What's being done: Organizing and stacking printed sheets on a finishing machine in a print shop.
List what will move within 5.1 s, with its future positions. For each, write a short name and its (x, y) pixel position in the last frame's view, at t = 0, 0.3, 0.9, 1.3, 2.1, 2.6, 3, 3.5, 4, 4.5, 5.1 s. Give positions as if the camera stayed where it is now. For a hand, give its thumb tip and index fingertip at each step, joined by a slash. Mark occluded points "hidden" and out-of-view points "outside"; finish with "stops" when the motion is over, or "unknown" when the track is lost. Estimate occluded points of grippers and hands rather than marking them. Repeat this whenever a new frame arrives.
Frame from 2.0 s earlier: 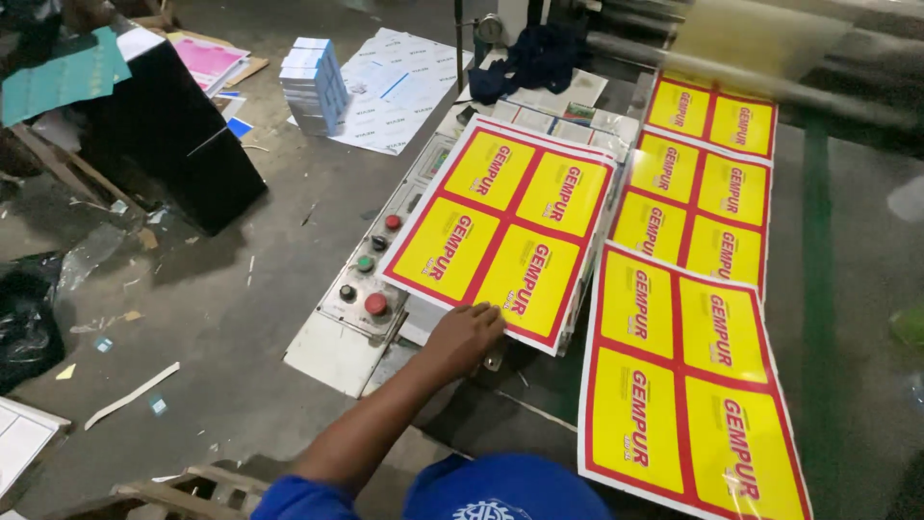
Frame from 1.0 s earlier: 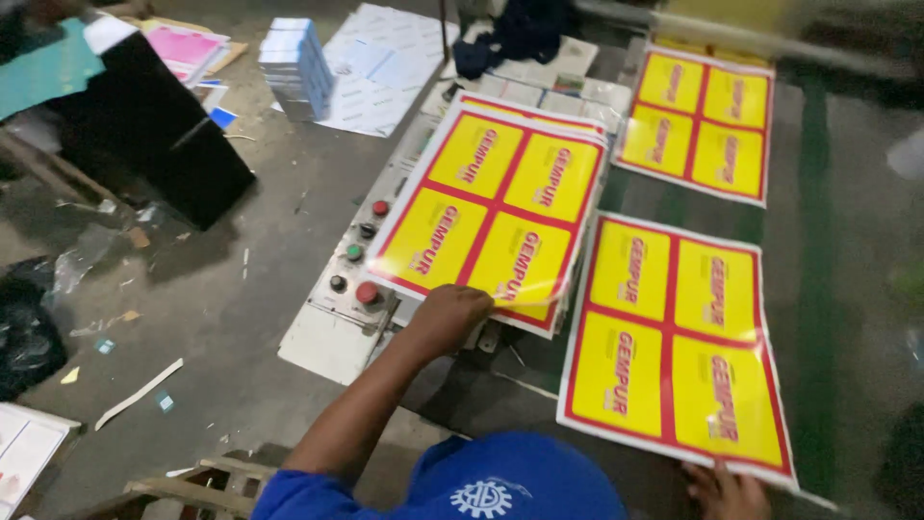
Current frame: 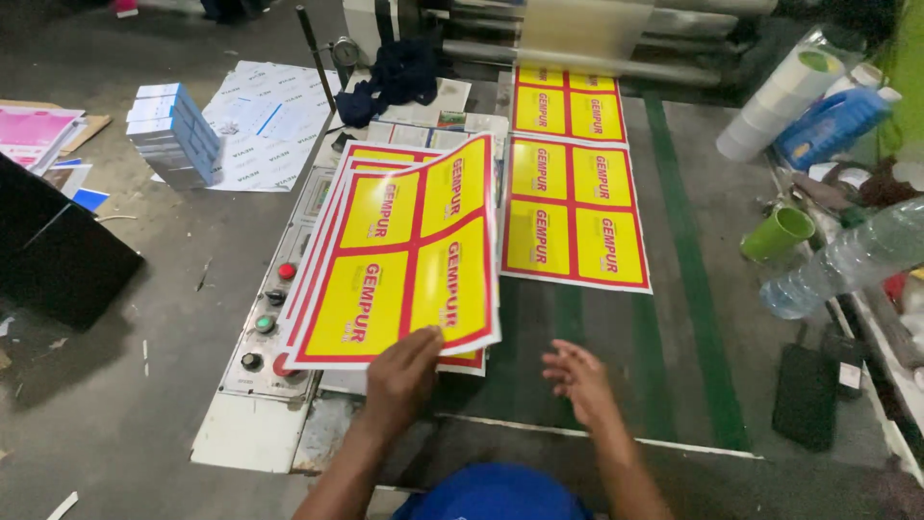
yellow and red GEMPUR printed sheet: (413, 246) (464, 275) (590, 318) (578, 293) (552, 222) stops
yellow and red GEMPUR printed sheet: hidden (383, 258) (383, 258) (411, 270) (441, 291) (537, 312) (552, 304) (583, 287) (553, 107) stops
yellow and red GEMPUR printed sheet: hidden hidden hidden hidden (371, 249) (371, 249) (371, 249) (420, 253) (377, 278) (471, 311) (588, 346)
left hand: (429, 351)/(435, 335) (508, 399)/(516, 374) (433, 365)/(436, 339) (428, 359)/(434, 345) (511, 411)/(509, 380) (453, 379)/(438, 334) (434, 364)/(432, 333) (418, 341)/(417, 334) (446, 339)/(449, 326) (522, 405)/(520, 381) (420, 349)/(420, 338)
right hand: (564, 351)/(554, 343) (524, 380)/(516, 372) (653, 424)/(657, 416) (623, 377)/(624, 368) (528, 402)/(519, 388) (646, 417)/(643, 402) unknown

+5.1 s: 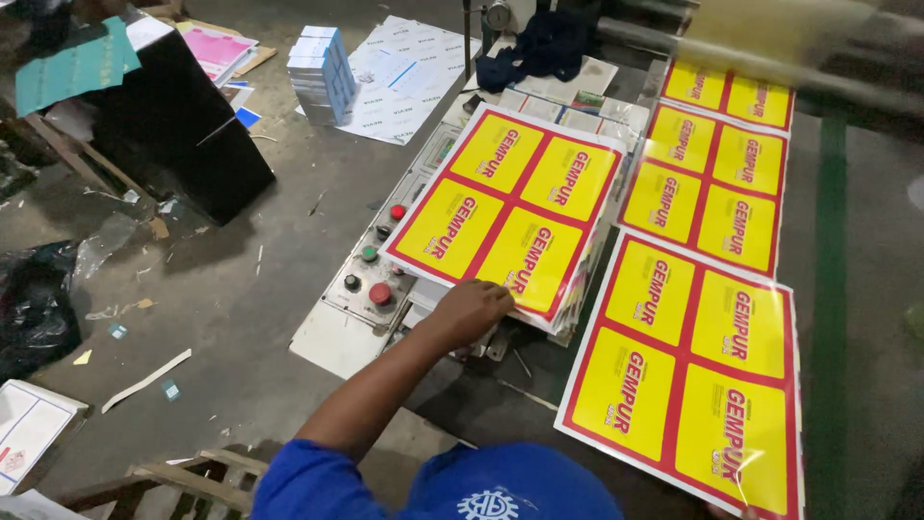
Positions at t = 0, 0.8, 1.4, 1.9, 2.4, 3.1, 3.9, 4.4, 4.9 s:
yellow and red GEMPUR printed sheet: (683, 355) (698, 280) (697, 218) (697, 218) (697, 218) (697, 218) (697, 218) (697, 218) hidden
yellow and red GEMPUR printed sheet: (510, 202) (526, 200) (568, 262) (622, 307) (675, 352) (745, 228) stops
yellow and red GEMPUR printed sheet: hidden hidden (492, 190) (492, 190) (516, 195) (557, 198) (611, 297) (676, 361) (681, 324)
left hand: (499, 312)/(502, 302) (498, 294)/(501, 283) (603, 420)/(610, 385) (508, 331)/(511, 293) (497, 291)/(495, 287) (511, 309)/(517, 295) (544, 337)/(550, 319) (500, 308)/(507, 295) (505, 302)/(503, 299)
right hand: (719, 454)/(727, 439) (736, 413)/(730, 408) (626, 387)/(617, 380) unknown

